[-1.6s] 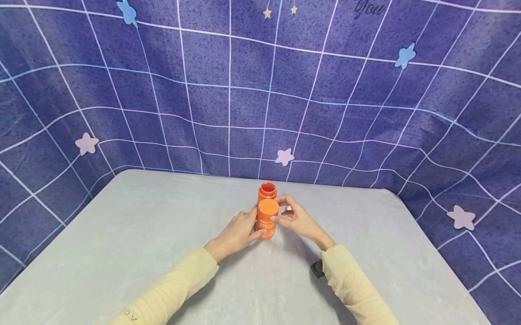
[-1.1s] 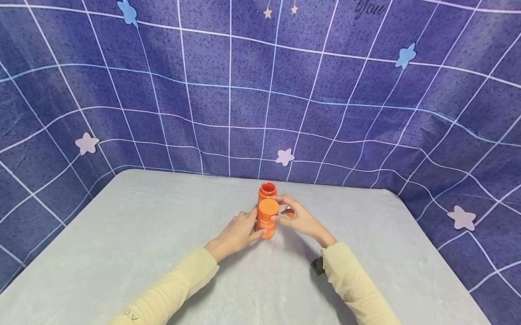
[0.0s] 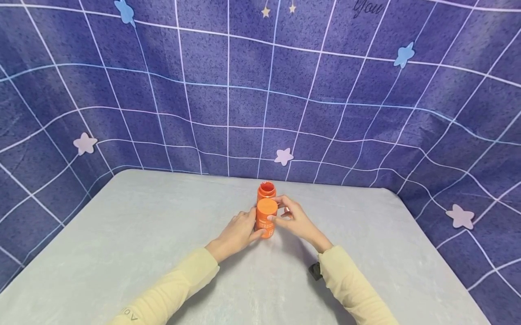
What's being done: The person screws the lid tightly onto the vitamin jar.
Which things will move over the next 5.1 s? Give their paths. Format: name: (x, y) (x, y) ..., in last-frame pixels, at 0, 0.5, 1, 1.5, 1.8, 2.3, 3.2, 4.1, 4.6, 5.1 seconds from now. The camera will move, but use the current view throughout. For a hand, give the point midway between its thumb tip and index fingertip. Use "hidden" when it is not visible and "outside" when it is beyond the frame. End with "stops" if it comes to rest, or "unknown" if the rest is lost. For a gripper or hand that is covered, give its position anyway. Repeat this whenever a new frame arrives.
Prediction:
orange vitamin jar: (265, 226) (265, 226) (266, 226) (263, 226) (257, 223) (241, 216) (219, 208) (216, 205) stops
orange jar lid: (267, 209) (268, 209) (268, 209) (264, 207) (258, 205) (241, 198) (218, 190) (214, 188) stops
left hand: (257, 221) (258, 221) (258, 221) (254, 221) (248, 219) (232, 213) (210, 207) (206, 204) (206, 196) (209, 187)
right hand: (265, 211) (265, 210) (267, 210) (273, 208) (279, 205) (287, 200) (292, 206) (290, 210) stops

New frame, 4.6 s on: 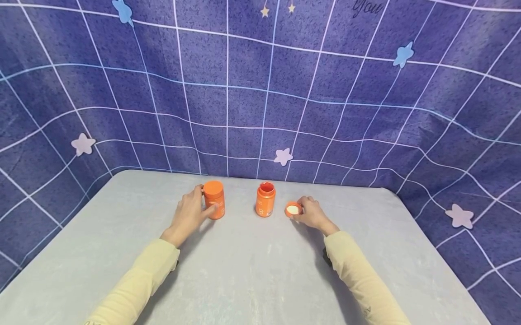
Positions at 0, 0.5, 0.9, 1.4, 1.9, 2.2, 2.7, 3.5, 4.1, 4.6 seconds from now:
orange vitamin jar: (265, 200) (265, 200) (265, 200) (265, 200) (265, 200) (265, 200) (265, 201) (265, 202) (264, 206) (264, 212)
orange jar lid: (293, 209) (295, 208) (296, 206) (295, 206) (293, 202) (291, 201) stops
left hand: (205, 196) (208, 188) (222, 188) (242, 194) (251, 198) (255, 198) (258, 199) (257, 202) (257, 207) (256, 213)
right hand: (290, 212) (292, 211) (292, 208) (291, 208) (289, 204) (288, 202) stops

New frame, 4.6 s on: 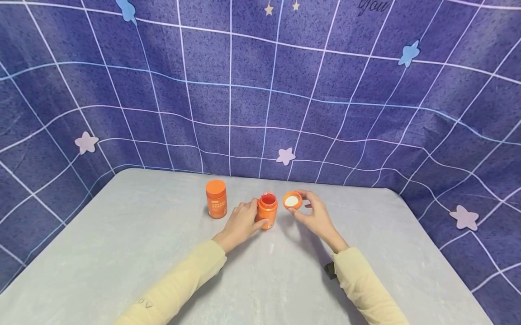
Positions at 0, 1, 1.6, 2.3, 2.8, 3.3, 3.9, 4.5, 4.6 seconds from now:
orange jar lid: (292, 200) (288, 202) (286, 202) (285, 202) (281, 200) (276, 201) (272, 202) stops
left hand: (259, 212) (259, 220) stops
right hand: (287, 201) (283, 204) (281, 204) (280, 202) (277, 201) (273, 201) (269, 203) stops

